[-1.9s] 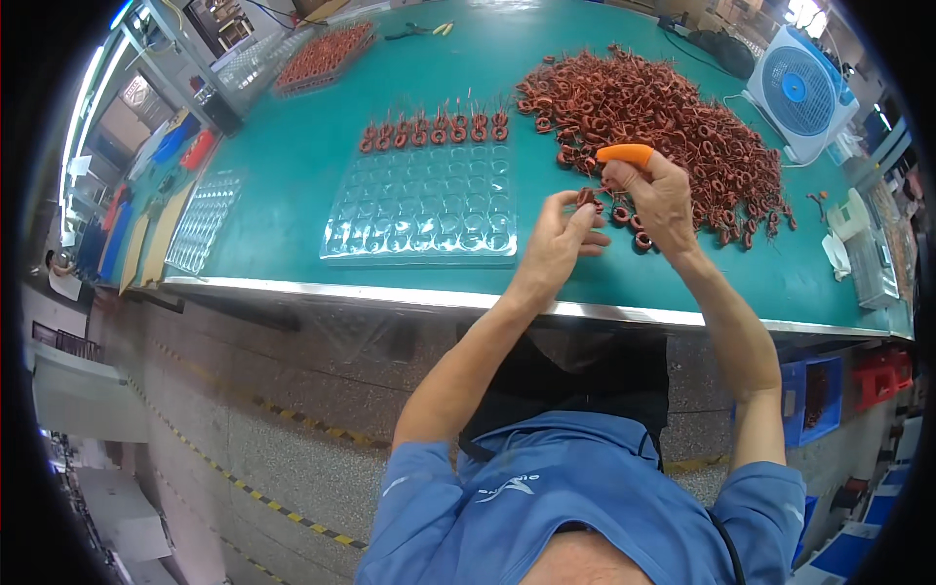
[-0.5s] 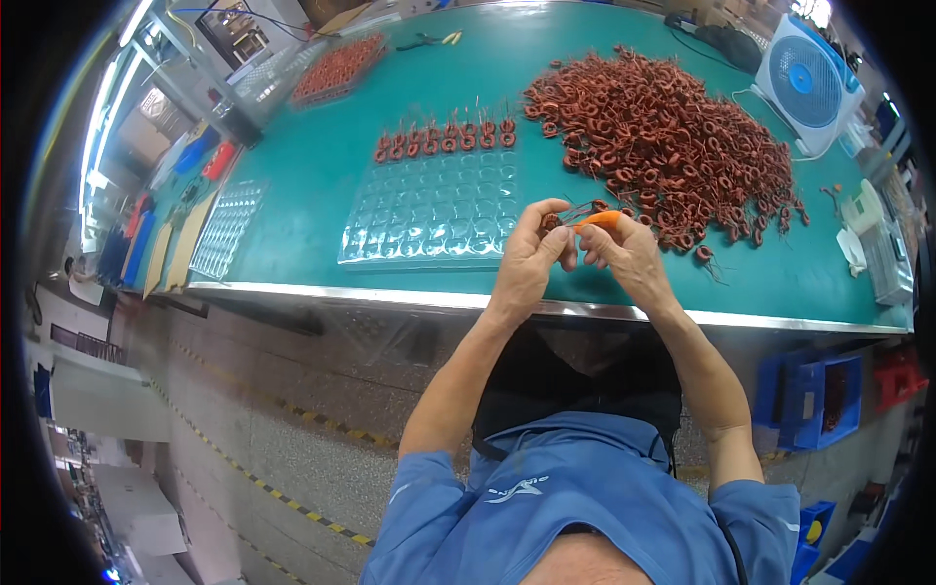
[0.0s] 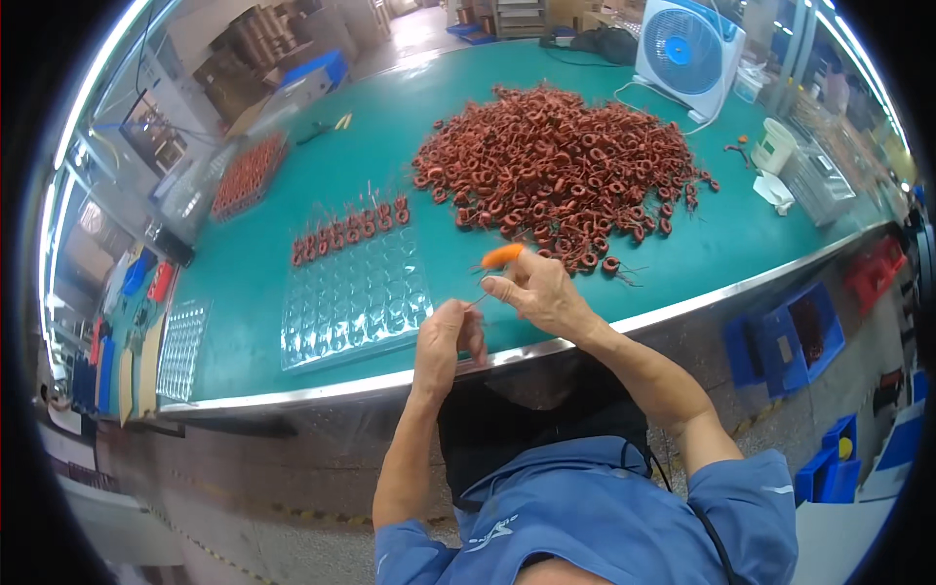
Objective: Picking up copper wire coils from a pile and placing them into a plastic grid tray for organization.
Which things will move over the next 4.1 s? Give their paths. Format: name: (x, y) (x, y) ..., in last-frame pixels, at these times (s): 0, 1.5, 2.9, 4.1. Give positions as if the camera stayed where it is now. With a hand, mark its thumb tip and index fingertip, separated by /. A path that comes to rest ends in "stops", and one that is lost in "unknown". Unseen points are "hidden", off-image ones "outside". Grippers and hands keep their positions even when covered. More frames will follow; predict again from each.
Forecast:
copper wire coil: (468, 313) (484, 312) (412, 305) hidden
left hand: (460, 311)/(471, 312) (492, 323)/(484, 306) (427, 323)/(399, 297) (423, 301)/(412, 274)
right hand: (486, 281)/(492, 269) (508, 305)/(516, 308) (411, 283)/(410, 276) (446, 255)/(442, 244)

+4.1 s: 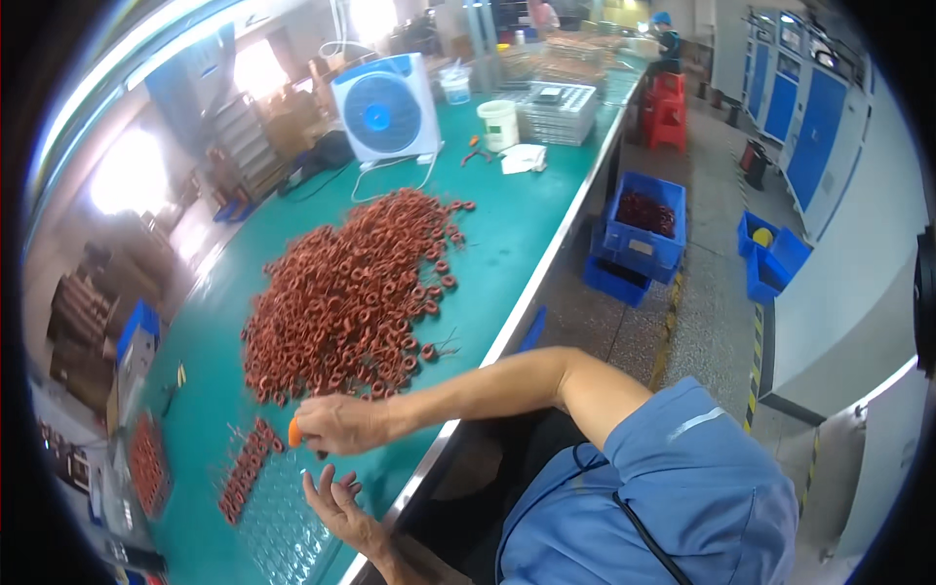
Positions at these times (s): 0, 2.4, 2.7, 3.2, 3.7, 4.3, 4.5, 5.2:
copper wire coil: hidden (358, 450) (368, 463) (353, 485) (372, 477) (369, 477) (366, 480) (351, 494)
left hand: (330, 488)/(308, 474) (364, 455)/(348, 445) (356, 466)/(369, 455) (356, 474)/(352, 464) (382, 487)/(363, 473) (383, 487)/(374, 487) (377, 489)/(371, 488) (350, 493)/(336, 474)
right hand: (313, 446)/(303, 440) (354, 410)/(366, 434) (346, 432)/(354, 441) (347, 421)/(350, 432) (358, 459)/(374, 468) (365, 461)/(382, 468) (364, 463)/(381, 469) (342, 472)/(336, 462)

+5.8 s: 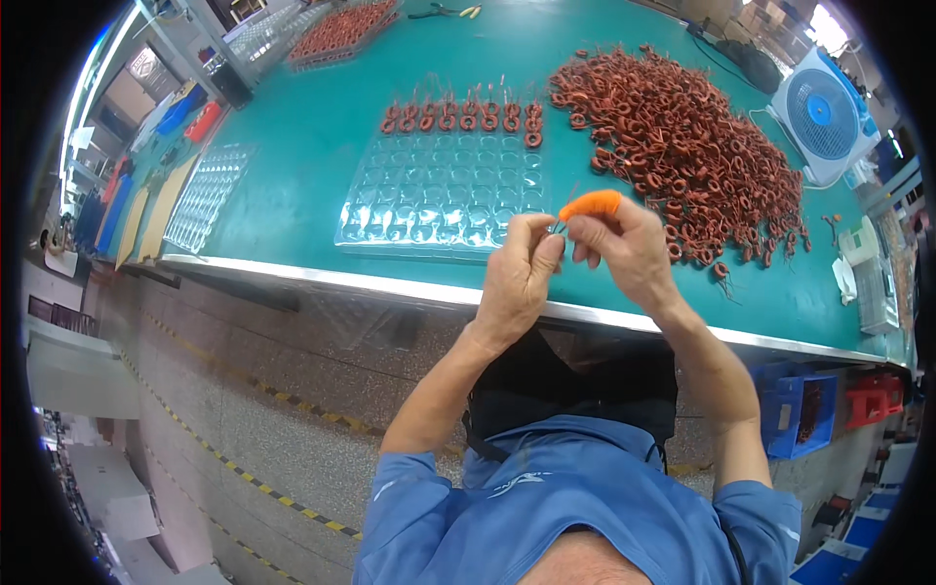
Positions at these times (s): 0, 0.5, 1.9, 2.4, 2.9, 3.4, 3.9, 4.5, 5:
copper wire coil: (550, 235) (501, 180) (513, 138) stops
copper wire coil: hidden hidden hidden (631, 223) (630, 234) (637, 256) (610, 223) (595, 250) (607, 283)
left hand: (556, 237)/(549, 223) (501, 214)/(479, 188) (498, 221)/(499, 206) (616, 210)/(622, 204) (639, 232)/(639, 225) (655, 242)/(663, 243) (618, 215)/(623, 212) (611, 260)/(607, 241) (606, 249)/(619, 281)
right hand: (575, 216)/(569, 210) (515, 149)/(511, 153) (643, 230)/(636, 213) (634, 218)/(635, 186) (675, 219)/(647, 206) (670, 234)/(666, 235) (656, 230)/(653, 213) (657, 241)/(645, 254) (646, 238)/(627, 250)

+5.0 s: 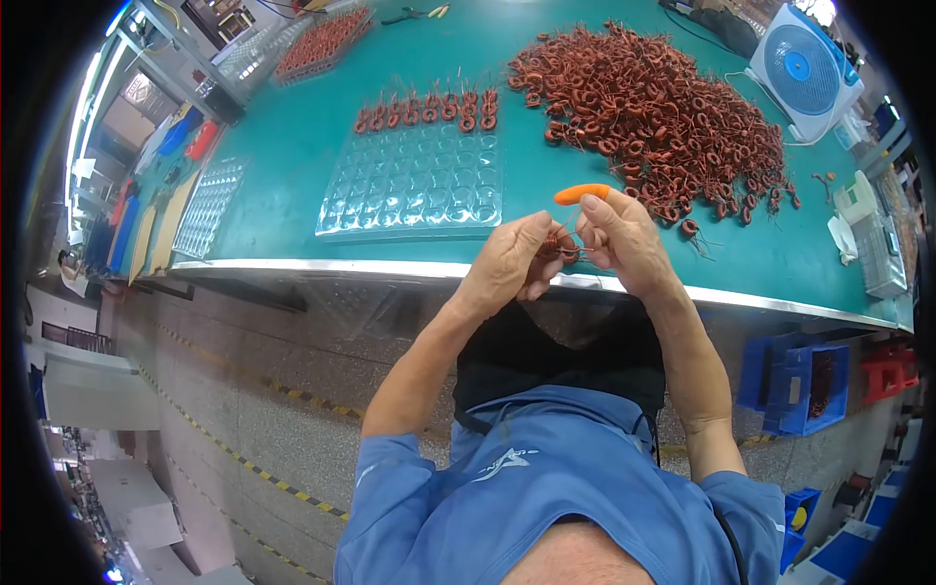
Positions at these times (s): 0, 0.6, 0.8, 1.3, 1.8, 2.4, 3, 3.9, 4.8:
copper wire coil: (553, 243) (554, 245) (552, 251) (548, 241) (554, 238) (548, 243) (534, 236) (536, 230) (450, 127)
left hand: (542, 209)/(569, 242) (567, 260)/(566, 231) (570, 267)/(574, 222) (553, 239)/(564, 235) (557, 254)/(553, 226) (547, 256)/(548, 237) (539, 232)/(543, 204) (538, 227)/(537, 225) (472, 208)/(461, 187)
right hand: (586, 195)/(573, 210) (589, 204)/(584, 220) (581, 205)/(579, 222) (587, 208)/(577, 218) (573, 214)/(566, 237) (571, 224)/(571, 235) (565, 217)/(562, 207) (539, 211)/(543, 214) (451, 110)/(470, 102)

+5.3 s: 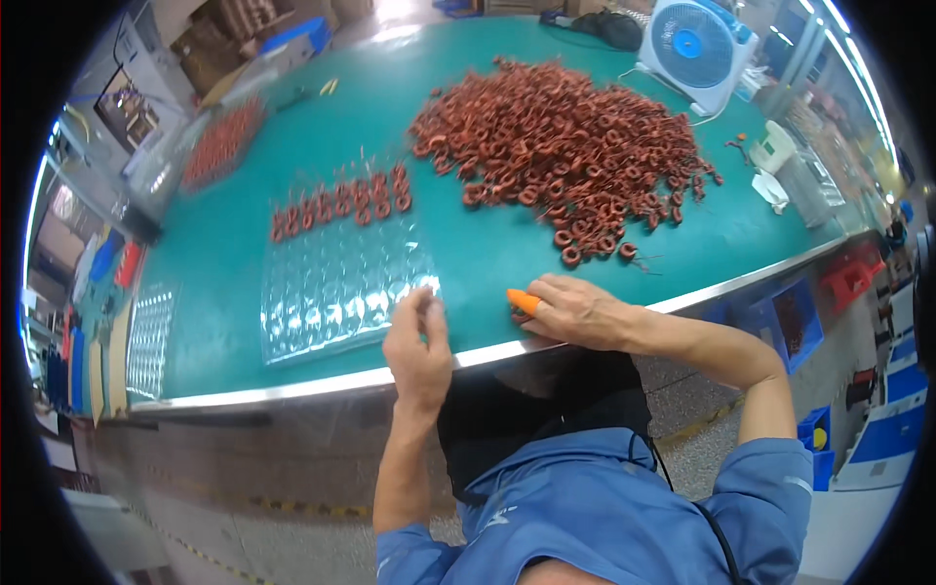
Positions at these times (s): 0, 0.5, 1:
copper wire coil: (521, 312) (519, 315) (539, 323)
left hand: (438, 304)/(432, 290) (517, 309)/(519, 296) (555, 331)/(553, 306)
right hand: (531, 336)/(528, 307) (537, 299)/(532, 264) (562, 281)/(538, 292)

